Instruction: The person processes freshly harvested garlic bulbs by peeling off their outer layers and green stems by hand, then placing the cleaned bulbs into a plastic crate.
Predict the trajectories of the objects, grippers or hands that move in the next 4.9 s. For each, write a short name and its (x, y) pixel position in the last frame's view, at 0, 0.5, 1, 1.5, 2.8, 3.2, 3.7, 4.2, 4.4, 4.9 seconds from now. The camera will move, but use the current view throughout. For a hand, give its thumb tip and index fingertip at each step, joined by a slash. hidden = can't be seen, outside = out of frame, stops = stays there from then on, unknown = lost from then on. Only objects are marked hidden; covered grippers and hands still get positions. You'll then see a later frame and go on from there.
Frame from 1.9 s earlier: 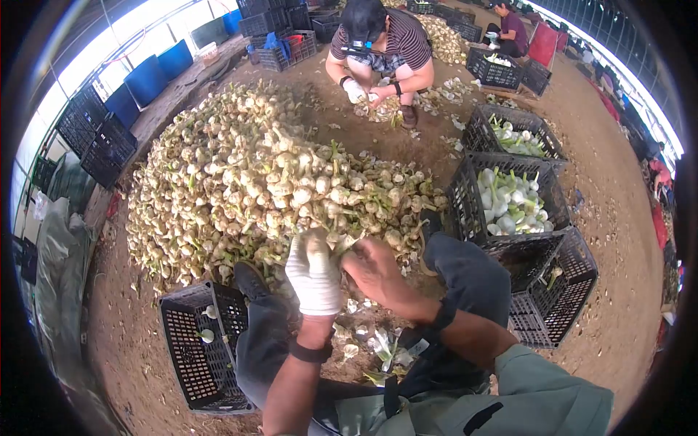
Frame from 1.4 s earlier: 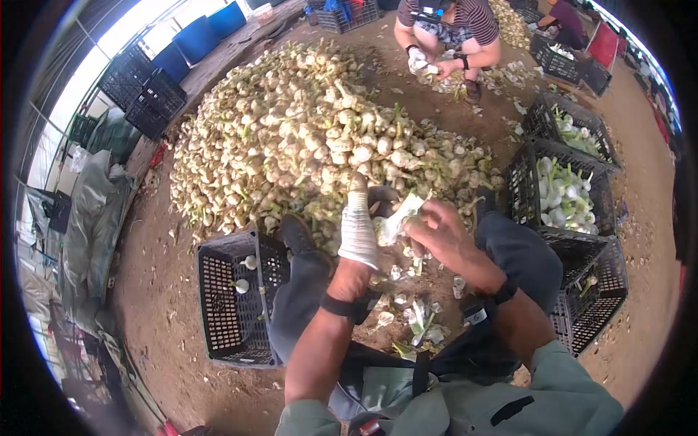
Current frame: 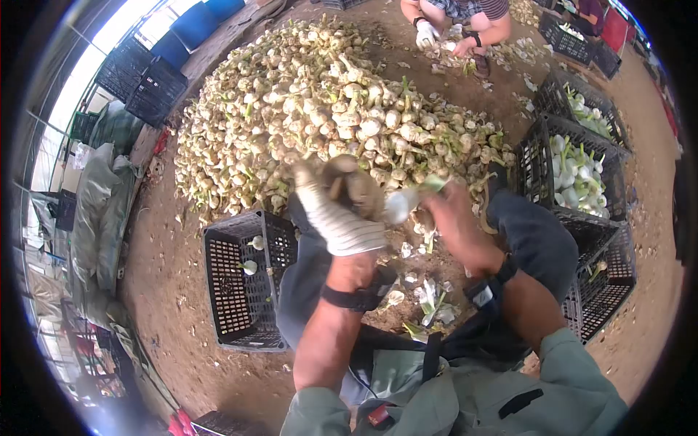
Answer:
garlic bulb with stem: (399, 205) (388, 229) (391, 216) (397, 226) (251, 305) stops
garlic bulb with stem: hidden hidden hidden hidden (356, 241) (409, 175) (431, 155) (415, 167) (401, 182) (398, 183)
cigarette: hidden (317, 193) (342, 193) (340, 199) (237, 220) hidden hidden hidden hidden hidden
left hand: (296, 165)/(348, 165) (258, 176)/(323, 185) (287, 183)/(359, 185) (285, 183)/(355, 195) (218, 207)/(246, 201) (347, 180)/(338, 169) (371, 148)/(360, 144) (379, 148)/(379, 136) (347, 134)/(393, 141) (335, 146)/(371, 137)
right hand: (422, 186)/(421, 197) (395, 230)/(380, 206) (400, 231)/(405, 199) (416, 217)/(410, 217) (355, 233)/(364, 234) (398, 181)/(404, 190) (439, 163)/(444, 151) (422, 172)/(426, 182) (436, 171)/(441, 174) (417, 177)/(436, 193)

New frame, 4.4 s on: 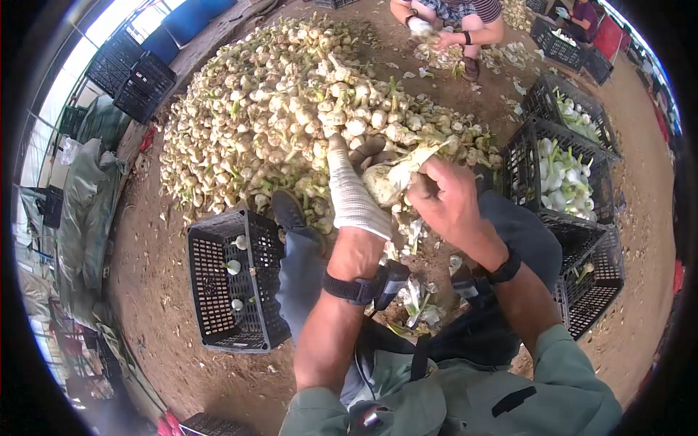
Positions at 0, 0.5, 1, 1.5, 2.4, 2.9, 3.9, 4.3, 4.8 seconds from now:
garlic bulb with stem: (385, 182) (382, 183) (396, 191) (401, 200) (319, 212) (365, 216) (336, 248) hidden hidden
cigarette: hidden hidden hidden hidden (236, 191) (311, 191) (259, 208) (228, 215) (206, 220)
left hand: (331, 133)/(378, 141) (318, 145)/(356, 136) (353, 134)/(382, 151) (346, 140)/(387, 151) (187, 186)/(235, 185) (257, 182)/(331, 174) (203, 200)/(252, 201) (149, 251)/(175, 236) (184, 210)/(216, 199)
right hand: (421, 171)/(427, 175) (401, 178)/(421, 194) (418, 183)/(413, 186) (419, 185)/(407, 192) (411, 204)/(415, 190) (369, 224)/(372, 196) (404, 228)/(410, 220) (408, 270)/(402, 268) (366, 184)/(350, 177)

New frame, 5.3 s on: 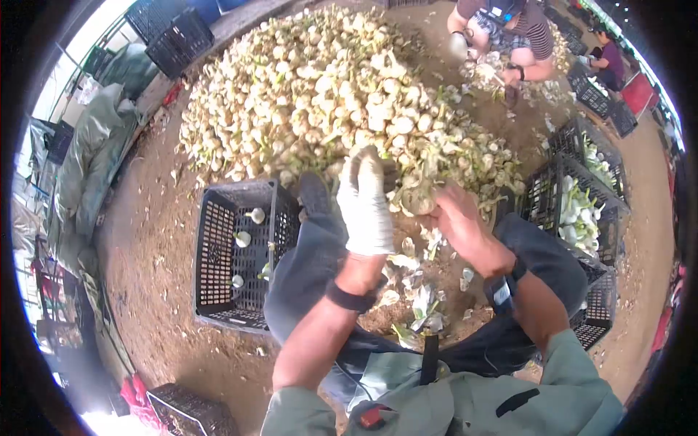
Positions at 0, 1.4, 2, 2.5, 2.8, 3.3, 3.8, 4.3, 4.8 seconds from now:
garlic bulb with stem: (418, 197) (459, 198) (443, 206) (458, 199) (461, 199) (446, 208) (451, 213) (451, 211) (457, 208)
left hand: (368, 154)/(378, 152) (444, 150)/(456, 156) (407, 142)/(442, 156) (439, 153)/(443, 152) (422, 157)/(439, 153) (419, 150)/(443, 167) (424, 145)/(452, 172) (409, 146)/(449, 166) (418, 153)/(447, 142)
right hand: (434, 185)/(423, 176) (467, 194)/(460, 193) (468, 198)/(464, 191) (471, 190)/(463, 178) (483, 184)/(474, 185) (472, 195)/(464, 189) (467, 212)/(458, 197) (477, 207)/(466, 199) (459, 212)/(453, 207)

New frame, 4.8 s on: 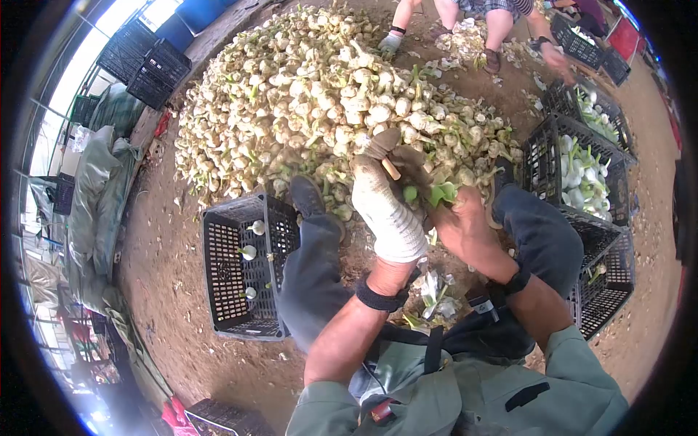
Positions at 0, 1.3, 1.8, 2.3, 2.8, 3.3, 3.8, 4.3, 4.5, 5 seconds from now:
garlic bulb with stem: (421, 201) (411, 219) (411, 222) (408, 232) (398, 242) (405, 269) (387, 271) (404, 228) (397, 229) (396, 229)
cigarette: (389, 167) (347, 183) (357, 191) (348, 190) (321, 202) (368, 225) (329, 231) (354, 201) (326, 197) (342, 204)
left hand: (351, 157)/(392, 134) (279, 166)/(361, 172) (294, 167)/(377, 183) (282, 169)/(365, 177) (259, 176)/(327, 195) (303, 188)/(377, 233) (256, 201)/(325, 230) (290, 186)/(372, 192) (267, 183)/(340, 183) (286, 191)/(358, 192)
right hand: (433, 201)/(424, 197) (438, 213)/(415, 192) (436, 211)/(439, 206) (431, 206)/(415, 229) (420, 235)/(420, 229) (406, 233)/(414, 237) (416, 248)/(407, 237) (412, 242)/(407, 207) (419, 234)/(411, 226) (413, 239)/(421, 231)

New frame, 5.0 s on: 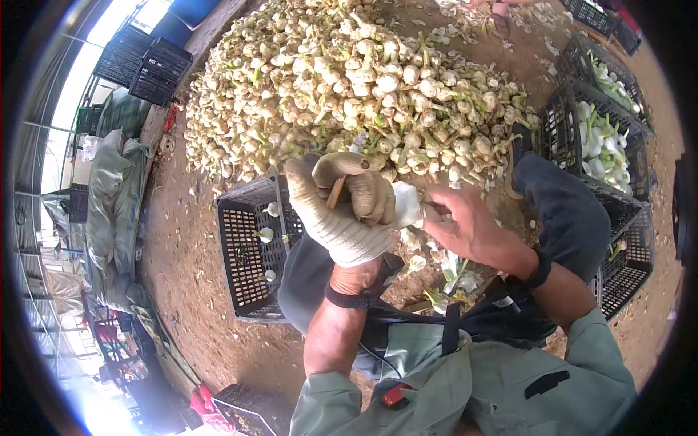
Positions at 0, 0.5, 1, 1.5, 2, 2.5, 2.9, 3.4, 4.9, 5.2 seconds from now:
garlic bulb with stem: (405, 205) (402, 205) (376, 220) (404, 215) (324, 227) (221, 245) hidden hidden hidden hidden
cigarette: (340, 181) (337, 179) (300, 190) (334, 186) (253, 209) (290, 202) (317, 198) (346, 193) (398, 121) (400, 125)
left hand: (279, 171)/(356, 166) (279, 169)/(351, 161) (243, 183)/(308, 178) (271, 174)/(349, 177) (204, 202)/(260, 191) (282, 161)/(299, 149) (352, 217)/(360, 191) (363, 192)/(361, 165) (459, 131)/(414, 97) (434, 117)/(395, 95)
right hand: (426, 214)/(434, 205) (425, 217)/(434, 212) (431, 210)/(433, 206) (425, 213)/(429, 221) (437, 225)/(444, 225) (401, 199)/(389, 190) (393, 196)/(384, 193) (406, 208)/(391, 193) (461, 139)/(448, 155) (462, 135)/(449, 149)

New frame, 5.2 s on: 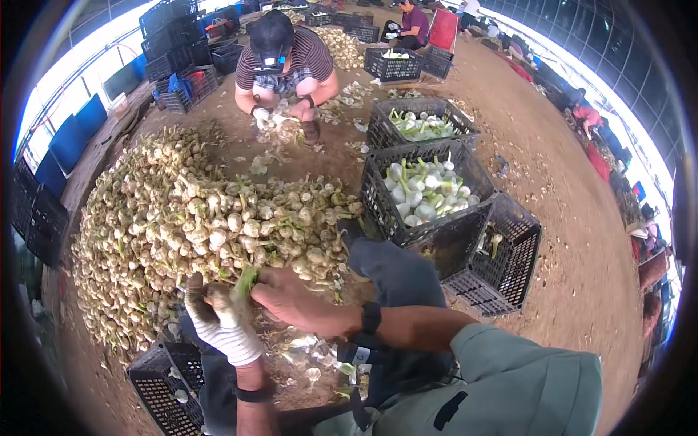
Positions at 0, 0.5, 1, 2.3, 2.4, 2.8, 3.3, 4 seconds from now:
garlic bulb with stem: (239, 298) (237, 300) (240, 297) (243, 306) (243, 308) (246, 305) (232, 313) (231, 338)
cigarette: (202, 298) hidden hidden hidden hidden (217, 297) (202, 308) (176, 328)
left hand: (217, 287)/(195, 275) (210, 287)/(196, 275) (216, 286)/(200, 276) (193, 289)/(216, 277) (196, 291)/(218, 279) (194, 290)/(220, 278) (162, 305)/(188, 284) (141, 320)/(182, 320)
right hand: (248, 284)/(247, 296) (247, 292)/(243, 298) (247, 290)/(240, 294) (255, 296)/(245, 283) (250, 292)/(242, 287) (255, 290)/(246, 282) (245, 304)/(238, 296) (244, 330)/(236, 307)

